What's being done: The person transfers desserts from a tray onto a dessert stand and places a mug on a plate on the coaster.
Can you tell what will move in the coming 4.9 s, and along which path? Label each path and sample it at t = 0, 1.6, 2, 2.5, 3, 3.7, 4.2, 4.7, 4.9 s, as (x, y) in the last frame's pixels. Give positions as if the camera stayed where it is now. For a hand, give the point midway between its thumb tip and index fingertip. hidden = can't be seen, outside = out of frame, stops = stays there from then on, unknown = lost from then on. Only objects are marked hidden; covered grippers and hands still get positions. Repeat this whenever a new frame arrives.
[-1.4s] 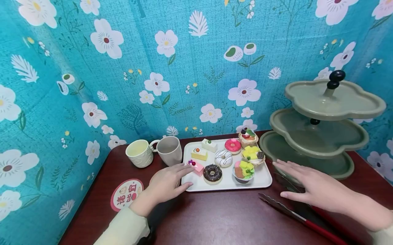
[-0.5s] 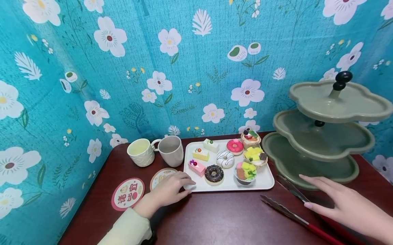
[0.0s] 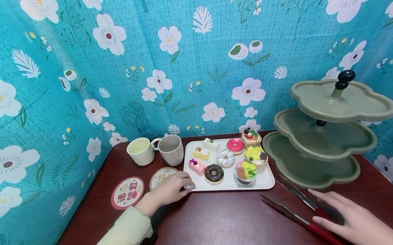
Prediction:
metal tongs with red handles: (307, 215) hidden (308, 214) (309, 211) (307, 205) (298, 202) (293, 199) (287, 196) (285, 195)

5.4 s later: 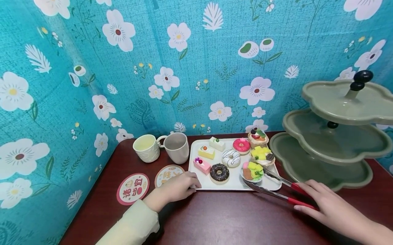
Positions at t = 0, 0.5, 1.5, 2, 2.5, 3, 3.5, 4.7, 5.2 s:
metal tongs with red handles: (287, 193) (285, 190) (284, 192) (283, 193) (290, 192) (303, 192) (318, 187) (332, 182) (326, 176)
small bowl of ice cream and fruit: (252, 173) (252, 173) (251, 174) (249, 175) (255, 173) (266, 168) (281, 162) (298, 155) (297, 153)
right hand: (297, 198) (295, 196) (294, 197) (294, 198) (302, 198) (317, 199) (331, 196) (346, 188) (341, 184)

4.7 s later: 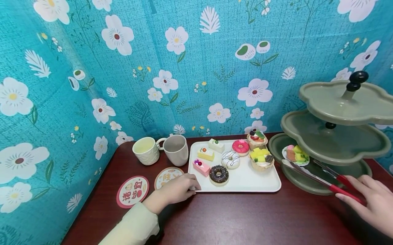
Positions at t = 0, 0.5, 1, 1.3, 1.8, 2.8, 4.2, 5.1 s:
metal tongs with red handles: (330, 182) (325, 177) (323, 173) (321, 172) (320, 171) (323, 172) hidden (336, 193)
right hand: (345, 188) (340, 184) (335, 178) (332, 174) (331, 173) (334, 174) unknown

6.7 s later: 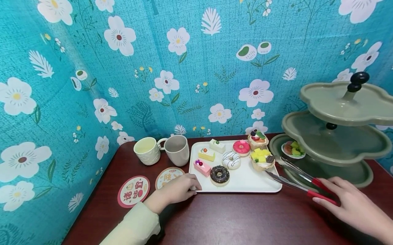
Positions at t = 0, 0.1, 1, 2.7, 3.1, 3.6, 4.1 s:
metal tongs with red handles: (308, 187) (306, 187) (295, 181) (294, 179) (301, 180) (311, 183) (321, 185)
yellow mango tart: (263, 159) (263, 159) (263, 159) (262, 157) (267, 156) (275, 156) (286, 157)
right hand: (322, 192) (319, 192) (307, 187) (306, 186) (314, 187) (323, 190) (333, 192)

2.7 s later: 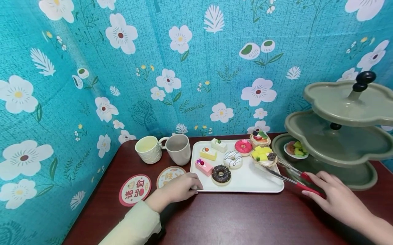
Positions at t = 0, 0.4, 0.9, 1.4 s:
metal tongs with red handles: (297, 180) (304, 181) (314, 183) (325, 186)
yellow mango tart: (265, 157) (269, 156) (278, 156) (288, 157)
right hand: (309, 187) (317, 188) (326, 192) (336, 193)

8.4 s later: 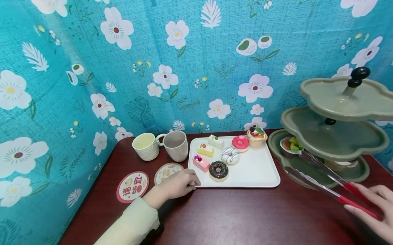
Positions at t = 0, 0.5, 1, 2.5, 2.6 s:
metal tongs with red handles: (339, 192) (313, 175) (301, 169) (281, 156) (281, 156)
right hand: (351, 193) (326, 181) (314, 175) (293, 162) (292, 161)

